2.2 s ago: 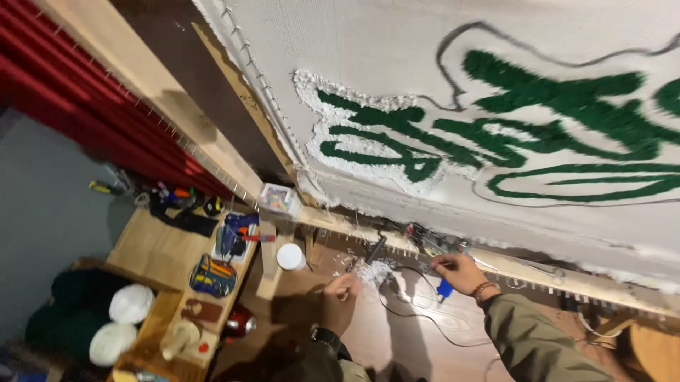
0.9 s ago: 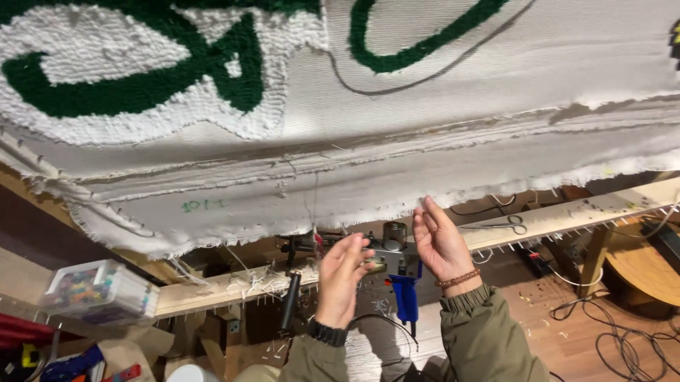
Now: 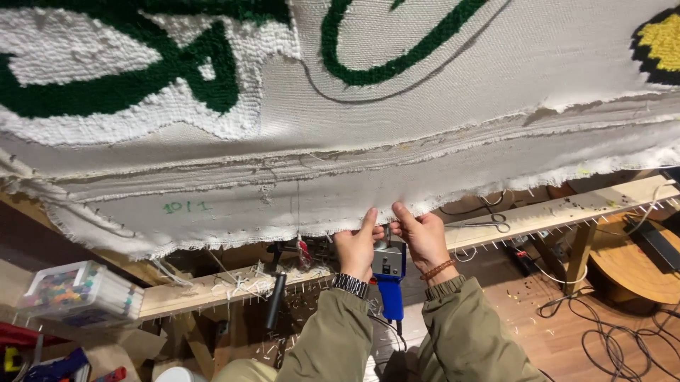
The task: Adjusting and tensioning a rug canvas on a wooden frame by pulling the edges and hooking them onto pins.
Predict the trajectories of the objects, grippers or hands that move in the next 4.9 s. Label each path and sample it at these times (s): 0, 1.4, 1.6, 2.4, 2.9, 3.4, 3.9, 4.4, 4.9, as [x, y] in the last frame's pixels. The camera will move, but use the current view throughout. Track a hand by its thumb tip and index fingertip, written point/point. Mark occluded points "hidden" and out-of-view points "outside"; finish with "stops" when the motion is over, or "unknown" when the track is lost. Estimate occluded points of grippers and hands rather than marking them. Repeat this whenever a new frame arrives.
white rug canvas with green tufted lettering: [340, 106] [325, 108] [319, 109] [326, 108] [320, 109] [314, 110] [310, 110] [307, 112] [303, 113]
left hand: [377, 211]/[375, 227] [141, 247]/[146, 253] [154, 243]/[154, 253] [193, 247]/[205, 263] [200, 238]/[206, 257] [209, 241]/[217, 253] [207, 244]/[215, 250] [201, 241]/[209, 249] [210, 239]/[214, 241]
right hand: [394, 206]/[397, 215] [189, 227]/[202, 237] [190, 224]/[206, 238] [216, 245]/[222, 266] [225, 245]/[229, 270] [224, 240]/[230, 272] [224, 242]/[225, 271] [224, 243]/[219, 270] [232, 242]/[225, 264]

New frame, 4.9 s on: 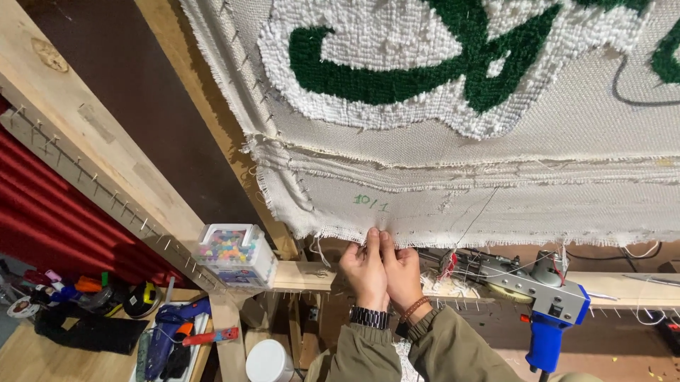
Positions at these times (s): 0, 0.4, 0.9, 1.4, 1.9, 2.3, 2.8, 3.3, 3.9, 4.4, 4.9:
white rug canvas with green tufted lettering: [452, 117] [454, 118] [486, 98] [538, 45] outside [527, 36] [502, 86] [508, 92] [504, 97] [496, 97] [488, 103]
left hand: [377, 232]/[375, 235] [377, 228]/[378, 240] [369, 232]/[354, 239] [353, 236]/[356, 242] [352, 226]/[360, 243] [348, 234]/[354, 237] [342, 239]/[343, 238] [350, 234]/[347, 235] [378, 236]/[376, 242] [356, 232]/[350, 236] [343, 234]/[339, 237]
right hand: [385, 239]/[376, 261] [383, 237]/[376, 264] [382, 225]/[382, 220] [438, 129]/[436, 102] [420, 78]/outside [417, 109]/[448, 26] [373, 254]/[372, 258] [383, 236]/[385, 246] [391, 237]/[389, 250] [373, 237]/[372, 250] [369, 234]/[371, 248]

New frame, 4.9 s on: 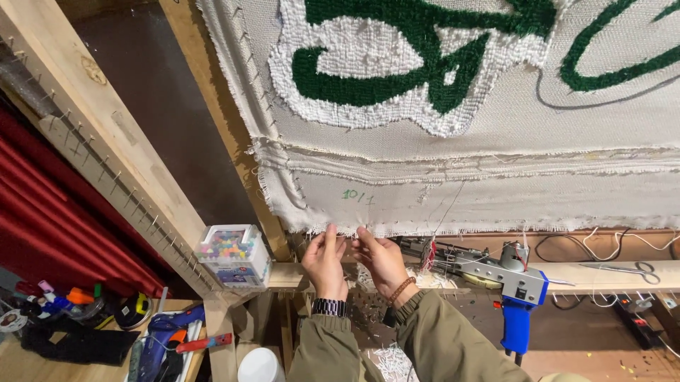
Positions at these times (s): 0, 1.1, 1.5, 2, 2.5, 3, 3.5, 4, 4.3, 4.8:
white rug canvas with green tufted lettering: [452, 111] [448, 116] [452, 114] [447, 120] [443, 126] [432, 130] [422, 126] [418, 130] stops
left hand: [334, 225]/[331, 230] [313, 206]/[305, 213] [307, 210]/[296, 215] [318, 219]/[314, 231] [340, 226]/[341, 243] [332, 235]/[333, 241] [334, 234]/[334, 237] [333, 233]/[334, 235] [332, 229]/[332, 231] [331, 228]/[330, 231]
right hand: [357, 226]/[359, 240] [355, 190]/[352, 199] [353, 206]/[360, 225] [338, 212]/[352, 236] [341, 234]/[349, 242] [342, 238]/[339, 251] [342, 239]/[339, 260] [345, 237]/[339, 254] stops

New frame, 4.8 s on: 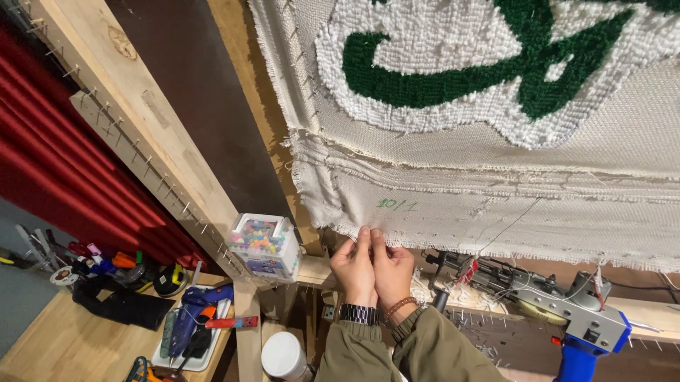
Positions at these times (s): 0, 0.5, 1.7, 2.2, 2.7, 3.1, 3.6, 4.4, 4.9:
white rug canvas with green tufted lettering: [478, 127] [479, 125] [492, 128] [486, 133] [488, 134] [483, 135] [484, 136] [470, 135] [479, 138]
right hand: [377, 236]/[370, 253] [374, 233]/[368, 253] [384, 233]/[384, 242] [381, 228]/[382, 244] [380, 232]/[384, 247] [377, 226]/[387, 235] [380, 235]/[381, 244] stops

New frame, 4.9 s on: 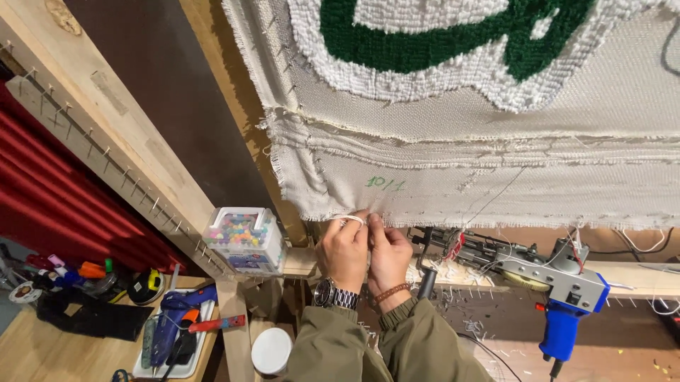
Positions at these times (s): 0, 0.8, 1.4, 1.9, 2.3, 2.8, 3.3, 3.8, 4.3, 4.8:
white rug canvas with green tufted lettering: [465, 111] [485, 112] [485, 108] [466, 115] [467, 111] [476, 114] [482, 112] [471, 118] [463, 116] [475, 115]
left hand: [361, 224]/[368, 215] [379, 228]/[381, 218] [375, 219]/[381, 214] [373, 219]/[379, 215] [374, 220]/[380, 215] [380, 225]/[383, 219] [384, 223]/[384, 219] [382, 225]/[385, 222] [386, 224]/[385, 221] [391, 225]/[385, 220]
right hand: [372, 216]/[370, 232] [384, 215]/[390, 230] [388, 220]/[388, 232] [385, 230]/[382, 238] [386, 230]/[383, 236] [385, 221]/[385, 234] [391, 217]/[398, 235] [396, 230]/[388, 251] [396, 230]/[389, 246] [394, 222]/[390, 241]

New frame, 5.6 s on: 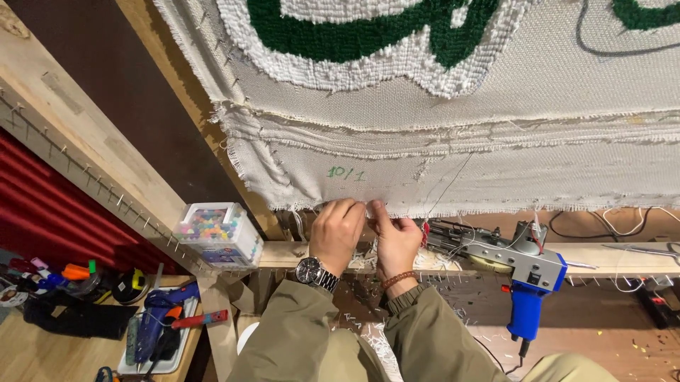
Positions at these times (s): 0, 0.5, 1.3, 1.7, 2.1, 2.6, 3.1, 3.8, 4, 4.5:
left hand: [362, 212]/[363, 208] [363, 211]/[365, 211] [372, 207]/[366, 209] [375, 206]/[366, 208] [373, 208]/[365, 208] [377, 208]/[378, 207] [378, 212]/[373, 214] [382, 210]/[376, 211] [382, 210]/[375, 209] [385, 208]/[392, 196]
right hand: [375, 205]/[383, 224] [380, 219]/[374, 235] [380, 214]/[374, 234] [380, 212]/[374, 232] [379, 210]/[375, 231] [387, 204]/[393, 216] [388, 219]/[381, 242] [391, 212]/[382, 233] [393, 212]/[385, 228] [399, 209]/[407, 212]

